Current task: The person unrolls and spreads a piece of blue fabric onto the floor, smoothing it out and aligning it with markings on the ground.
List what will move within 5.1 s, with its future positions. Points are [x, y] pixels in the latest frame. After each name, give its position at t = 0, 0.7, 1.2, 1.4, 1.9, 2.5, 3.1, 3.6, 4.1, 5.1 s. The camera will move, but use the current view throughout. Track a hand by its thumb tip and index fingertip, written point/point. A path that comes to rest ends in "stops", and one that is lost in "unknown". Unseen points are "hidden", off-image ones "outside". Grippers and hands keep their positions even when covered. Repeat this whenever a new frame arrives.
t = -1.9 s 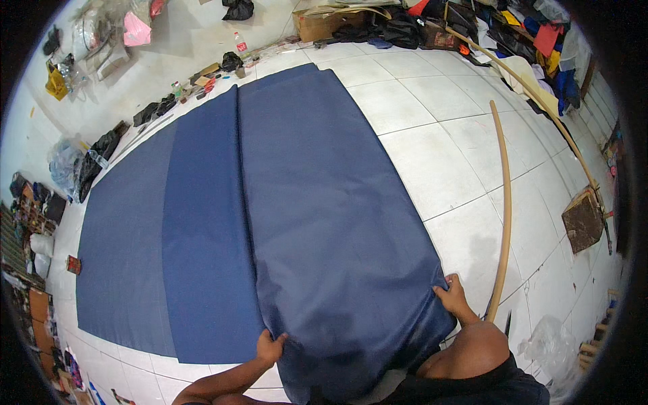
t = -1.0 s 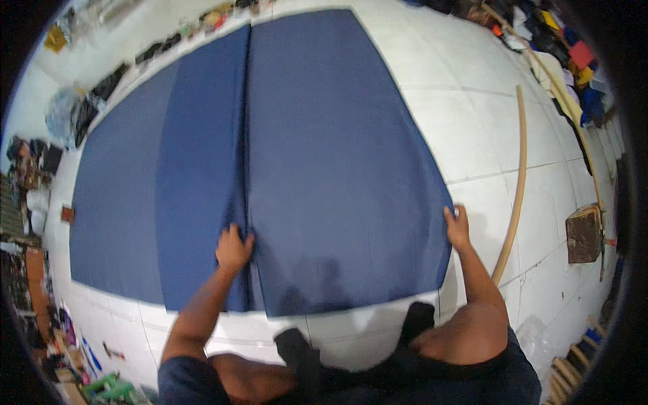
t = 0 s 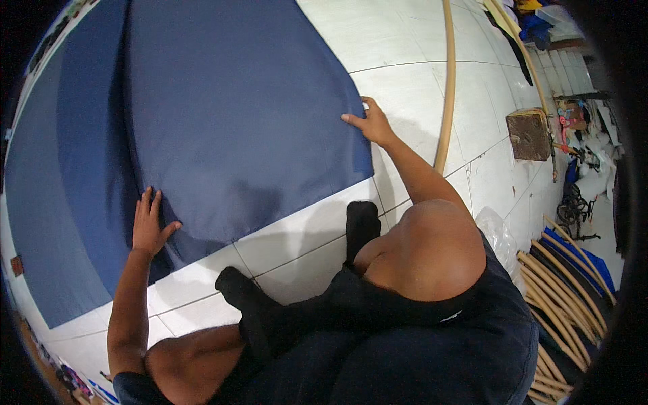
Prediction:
large blue fabric sheet: [182, 137] [142, 96] [155, 99] [161, 100] [168, 102] [181, 105] [170, 109] [152, 163] [152, 156] [142, 134]
left hand: [176, 227]/[157, 191] [183, 234]/[160, 192] [182, 233]/[162, 193] [177, 233]/[157, 193] [177, 233]/[158, 192] [176, 234]/[156, 192] [177, 233]/[158, 191] [181, 237]/[161, 191] [182, 238]/[162, 193] [118, 268]/[109, 275]
right hand: [344, 116]/[361, 99] [347, 154]/[362, 132] [355, 156]/[362, 141] [353, 160]/[361, 144] [354, 164]/[363, 156] [371, 157]/[374, 159] [383, 151]/[388, 139] [348, 172]/[346, 151] [349, 170]/[347, 149] [345, 174]/[348, 150]

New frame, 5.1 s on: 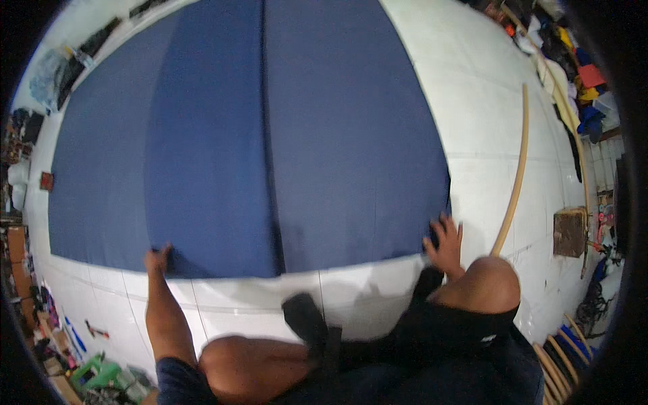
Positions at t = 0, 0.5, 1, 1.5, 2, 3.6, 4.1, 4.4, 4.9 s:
large blue fabric sheet: [258, 137] [263, 164] [275, 177] [292, 158] [291, 152] [301, 149] [231, 137] [226, 139] [259, 128]
left hand: [170, 244]/[154, 245] [144, 234]/[141, 235] [336, 119]/[318, 104] [422, 204]/[413, 180] [358, 186]/[358, 166] [278, 269]/[290, 229] [276, 275]/[275, 246] [280, 278]/[278, 248] [269, 279]/[266, 252]
right hand: [427, 240]/[435, 220] [427, 238]/[435, 219] [427, 207]/[433, 200] [436, 164]/[409, 171] [434, 203]/[431, 202] [437, 230]/[445, 231] [446, 229]/[454, 231] [444, 209]/[454, 210] [429, 201]/[439, 194]

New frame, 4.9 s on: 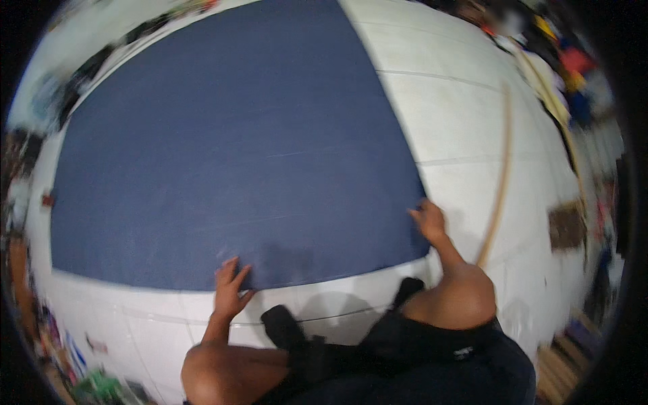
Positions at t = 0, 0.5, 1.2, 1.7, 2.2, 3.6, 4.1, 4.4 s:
large blue fabric sheet: [238, 152] [276, 164] [306, 167] [315, 163] [233, 166] [197, 134] stops
long wooden stick: [505, 177] [505, 177] [505, 177] [505, 177] [505, 177] [243, 157] [265, 127] [322, 95]
left hand: [250, 294]/[245, 268] [242, 292]/[240, 264] [238, 291]/[236, 263] [238, 292]/[236, 264] [252, 287]/[241, 259] [199, 244]/[177, 240] [206, 250]/[182, 244] [206, 249]/[182, 243]
right hand: [407, 213]/[417, 205] [404, 213]/[414, 214] [431, 215]/[428, 220] [435, 218]/[441, 216] [395, 243]/[398, 217] [357, 191]/[347, 167] [310, 153]/[306, 135] [354, 122]/[357, 107]

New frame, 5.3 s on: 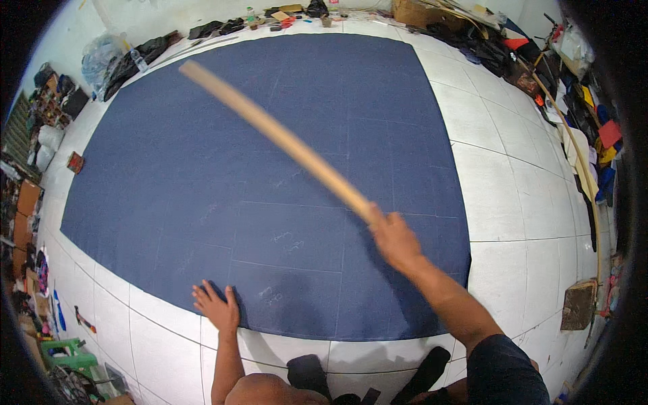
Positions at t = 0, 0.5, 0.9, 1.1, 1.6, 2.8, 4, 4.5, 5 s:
long wooden stick: [349, 195] [291, 176] [405, 143] [452, 166] [440, 155] [103, 238] [136, 144] [154, 125] [88, 210]
left hand: [228, 289]/[204, 283] [236, 293]/[209, 286] [234, 294]/[208, 287] [233, 293]/[208, 286] [193, 287]/[182, 284] [180, 264]/[164, 267] [198, 277]/[181, 279] [206, 275]/[184, 276] [199, 274]/[181, 278]
right hand: [375, 230]/[374, 209] [312, 192]/[305, 175] [411, 158]/[416, 145] [455, 183]/[461, 170] [444, 187]/[452, 168] [200, 261]/[189, 245] [159, 146]/[160, 135] [170, 131]/[174, 120] [161, 252]/[159, 237]

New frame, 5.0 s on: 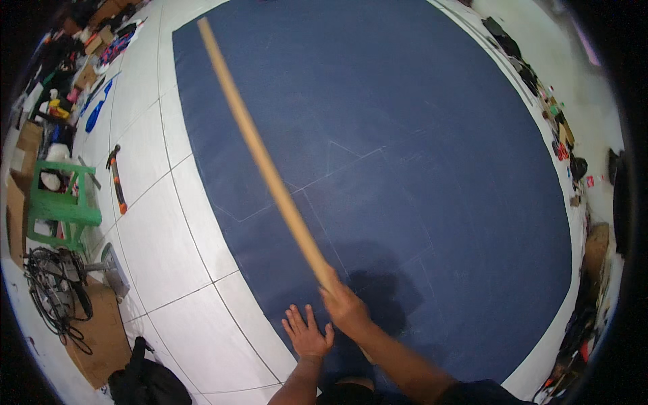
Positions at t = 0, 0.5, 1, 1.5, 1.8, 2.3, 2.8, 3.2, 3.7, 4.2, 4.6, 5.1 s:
long wooden stick: [294, 218] [386, 296] [469, 389] outside hidden hidden hidden hidden hidden hidden hidden hidden
left hand: [329, 325]/[305, 307] [324, 310]/[301, 292] [301, 280]/[281, 261] [308, 346]/[313, 329] outside outside outside [91, 395]/[103, 397] [64, 320]/[76, 324] [40, 135]/[44, 148] [58, 108]/[60, 115] [77, 35]/[77, 41]
right hand: [321, 293]/[330, 266] [392, 315]/[401, 293] outside outside outside outside outside outside outside [185, 63]/[206, 72] outside [153, 9]/[154, 17]

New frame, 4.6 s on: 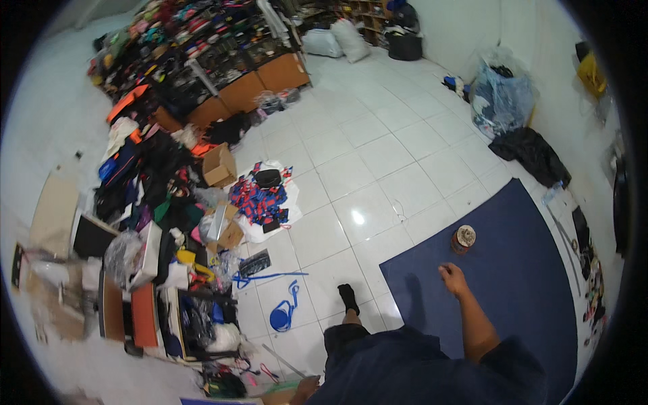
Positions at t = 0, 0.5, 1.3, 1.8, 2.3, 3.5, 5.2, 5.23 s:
left hand: [320, 379]/[318, 379] [260, 250]/[259, 256] [387, 130]/[386, 127] [477, 132]/[477, 132] [472, 180]/[473, 184] [483, 239]/[487, 244] [455, 260]/[457, 266] [450, 264]/[451, 270]
right hand: [439, 273]/[441, 272] [411, 302]/[413, 312] [432, 248]/[426, 254] [396, 190]/[389, 194] [410, 177]/[405, 180] [447, 187]/[444, 183] [420, 237]/[415, 241] [420, 241]/[414, 246]

